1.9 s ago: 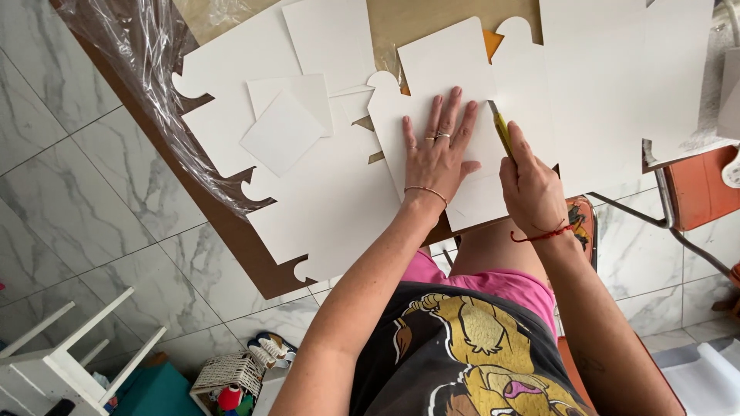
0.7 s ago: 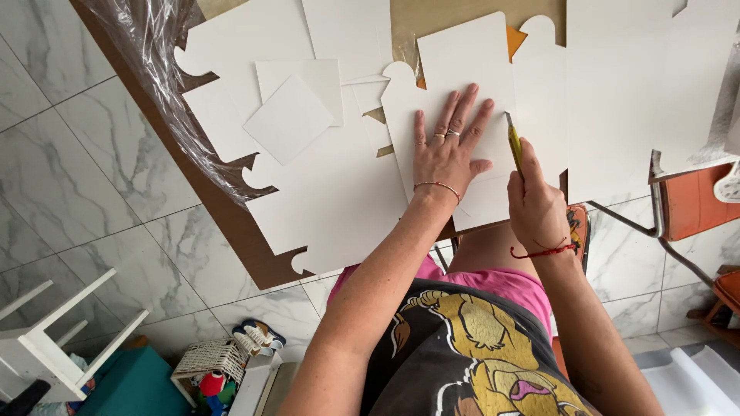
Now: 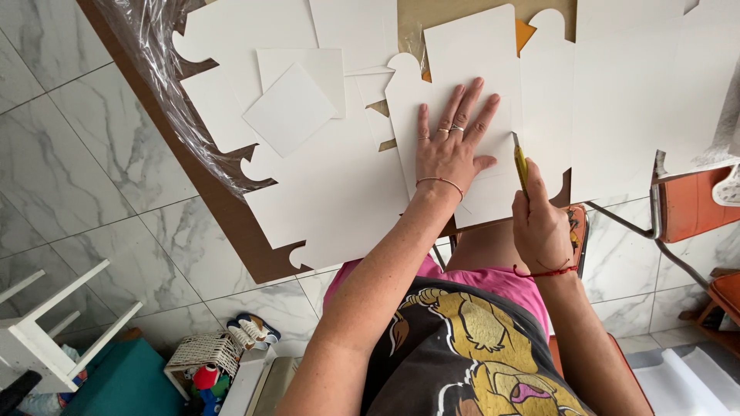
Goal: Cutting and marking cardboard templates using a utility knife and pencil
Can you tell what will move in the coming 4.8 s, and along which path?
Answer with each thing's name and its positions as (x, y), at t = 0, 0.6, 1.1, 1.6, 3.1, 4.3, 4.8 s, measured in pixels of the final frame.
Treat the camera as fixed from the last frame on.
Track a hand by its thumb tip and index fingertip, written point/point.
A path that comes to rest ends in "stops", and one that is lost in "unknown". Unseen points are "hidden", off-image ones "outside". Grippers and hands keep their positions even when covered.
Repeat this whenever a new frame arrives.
yellow utility knife: (521, 165) (524, 193) (523, 202) (523, 204) (693, 168) (532, 124) (528, 122)
white cardboard box template: (571, 103) (571, 103) (571, 103) (571, 103) (482, 72) (449, 52) (449, 52)
left hand: (492, 159)/(495, 99) (491, 160)/(494, 98) (491, 158)/(493, 98) (490, 159)/(493, 98) (365, 156)/(364, 160) (491, 155)/(505, 103) (492, 155)/(503, 104)
right hand: (516, 194)/(522, 159) (519, 221)/(524, 187) (520, 231)/(526, 195) (519, 233)/(524, 198) (663, 180)/(662, 166) (531, 155)/(540, 115) (526, 155)/(538, 114)

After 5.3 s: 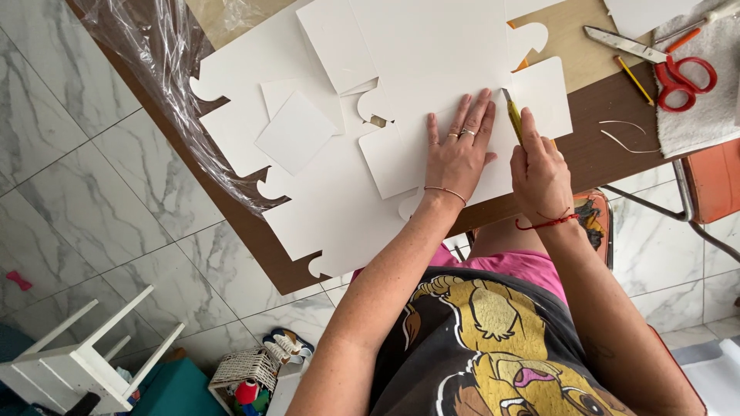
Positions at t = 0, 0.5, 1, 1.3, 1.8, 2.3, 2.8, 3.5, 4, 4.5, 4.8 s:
yellow utility knife: (515, 119) (514, 119) (515, 127) (518, 133) (519, 144) (524, 161) (524, 171) (578, 189) (590, 165) (603, 63) (535, 117)
white cardboard box template: (434, 64) (434, 64) (434, 64) (434, 64) (434, 64) (434, 64) (434, 64) (434, 64) (440, 72) (400, 130) (414, 125)
left hand: (489, 156)/(492, 104) (489, 156)/(492, 104) (490, 153)/(493, 102) (492, 154)/(493, 104) (491, 154)/(493, 104) (491, 155)/(493, 105) (491, 155)/(492, 105) (471, 108)/(466, 64) outside (296, 207)/(299, 216) (407, 174)/(398, 140)
right hand: (517, 150)/(522, 113) (515, 152)/(519, 114) (518, 159)/(518, 121) (520, 166)/(522, 130) (521, 176)/(522, 141) (525, 191)/(526, 155) (526, 201)/(528, 167) (569, 207)/(558, 206) (579, 176)/(575, 161) (596, 90)/(589, 81) (536, 146)/(543, 104)

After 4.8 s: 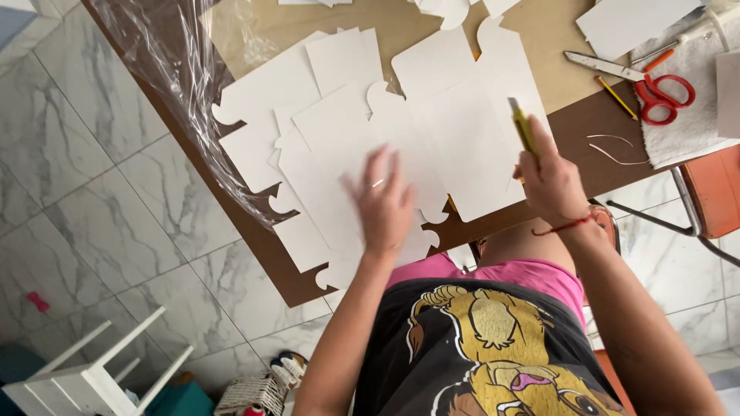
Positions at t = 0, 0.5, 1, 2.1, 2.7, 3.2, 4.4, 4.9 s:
yellow utility knife: (524, 132) (486, 104) (483, 103) (494, 132) (501, 152) (504, 165) (531, 125) (522, 149)
white cardboard box template: (414, 141) (414, 141) (414, 141) (414, 141) (414, 141) (414, 141) (414, 146) (411, 159)
left hand: (408, 187)/(398, 155) (474, 159)/(461, 101) (478, 160)/(461, 99) (482, 158)/(462, 97) (481, 155)/(463, 98) (481, 157)/(463, 99) (442, 151)/(423, 131) (452, 133)/(437, 138)
right hand: (526, 158)/(531, 120) (496, 131)/(491, 94) (498, 132)/(489, 97) (508, 163)/(500, 125) (515, 183)/(506, 146) (519, 197)/(509, 161) (534, 146)/(529, 143) (530, 165)/(524, 162)

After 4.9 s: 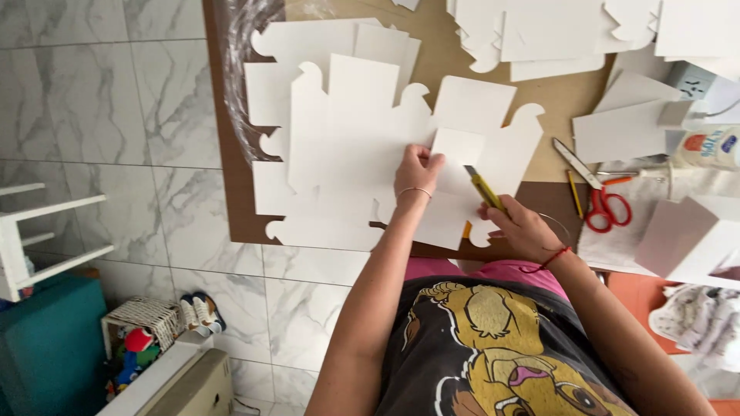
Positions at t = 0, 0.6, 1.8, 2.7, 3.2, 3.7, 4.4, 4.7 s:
yellow utility knife: (487, 193) (480, 157) (475, 158) (472, 137) (528, 147) (487, 159) stops
white cardboard box template: (399, 162) (402, 157) (402, 159) (401, 160) (397, 168) (406, 177) stops
white rectangular cardboard cutout: (456, 159) (463, 176) (464, 175) (459, 179) (459, 172) (455, 166) stops
left hand: (441, 156)/(428, 155) (448, 162)/(434, 165) (450, 160)/(437, 164) (447, 168)/(442, 172) (439, 167)/(435, 171) stops
right hand: (486, 208)/(484, 205) (500, 173)/(483, 152) (498, 175)/(478, 155) (484, 151)/(476, 134) (530, 167)/(531, 140) (489, 183)/(492, 152) (481, 186)/(488, 156) (481, 185)/(487, 156)

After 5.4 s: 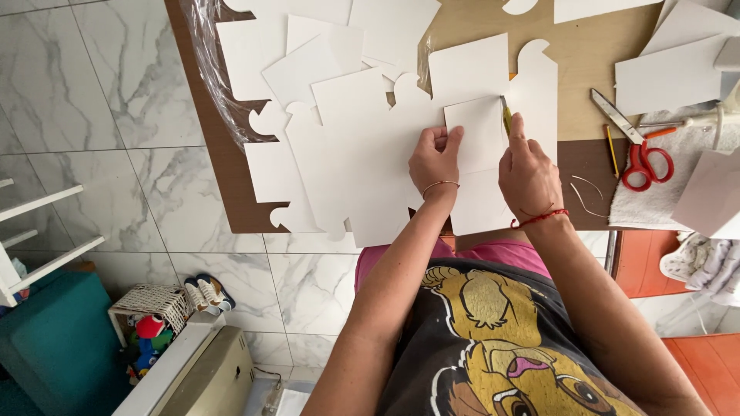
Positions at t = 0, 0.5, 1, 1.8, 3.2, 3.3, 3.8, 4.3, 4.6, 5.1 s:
yellow utility knife: (508, 122) (533, 108) (516, 98) (505, 132) (559, 168) (573, 176) outside (646, 109) (536, 139) (537, 133)
white cardboard box template: (419, 146) (413, 145) (408, 144) (409, 143) (407, 144) (408, 146) outside outside stops
bunch of small white cards: (349, 46) (349, 46) (349, 46) (349, 46) (349, 46) (349, 46) (349, 46) (349, 46) (349, 46) (362, 33)
white rectangular cardboard cutout: (475, 134) (474, 139) (469, 148) (472, 147) (606, 161) stops
left hand: (460, 129)/(449, 137) (459, 132)/(448, 137) (452, 143)/(446, 145) (445, 183)/(434, 143) (305, 177)/(285, 170) (295, 182)/(279, 175) (283, 180)/(276, 173) (318, 186)/(308, 181) (295, 147)/(275, 146) (344, 66)/(296, 41)
right hand: (512, 152)/(514, 118) (536, 130)/(536, 103) (526, 116)/(515, 87) (478, 154)/(499, 157) (532, 181)/(547, 181) (545, 185)/(559, 189) outside outside (530, 153)/(538, 130) (531, 148)/(539, 125)

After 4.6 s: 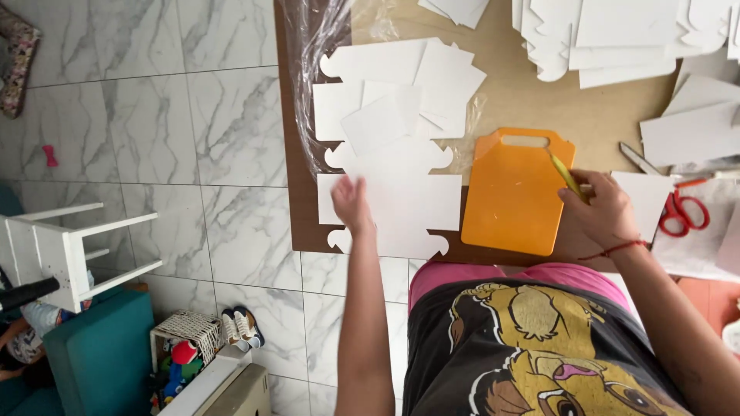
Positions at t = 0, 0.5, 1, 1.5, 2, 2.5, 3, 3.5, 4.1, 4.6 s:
yellow utility knife: (568, 179) (569, 178) (560, 175) (554, 179) (554, 170) (553, 175) (611, 166) (626, 146) (619, 159) (619, 159)
white cardboard box template: (388, 154) (388, 154) (388, 154) (388, 154) (388, 154) (388, 154) (388, 154) (392, 154) (387, 156) (409, 174)
bunch of small white cards: (413, 99) (427, 93) (444, 83) (454, 96) (458, 45) (437, 36) (446, 4) (446, 4) hidden hidden
left hand: (360, 178)/(343, 178) (406, 120)/(370, 100) (428, 109)/(423, 84) (436, 105)/(454, 52) (433, 48)/(428, 33) (407, 38)/(397, 46) (361, 68)/(358, 70) (338, 195)/(310, 182) (323, 193)/(315, 197) (347, 254)/(337, 253)
right hand: (563, 193)/(570, 175) (564, 187)/(571, 170) (560, 175)/(566, 162) (555, 177)/(560, 162) (557, 165)/(560, 151) (553, 173)/(558, 160) (611, 178)/(625, 146) (586, 177)/(603, 138) (517, 200)/(510, 188) (507, 203)/(510, 180)

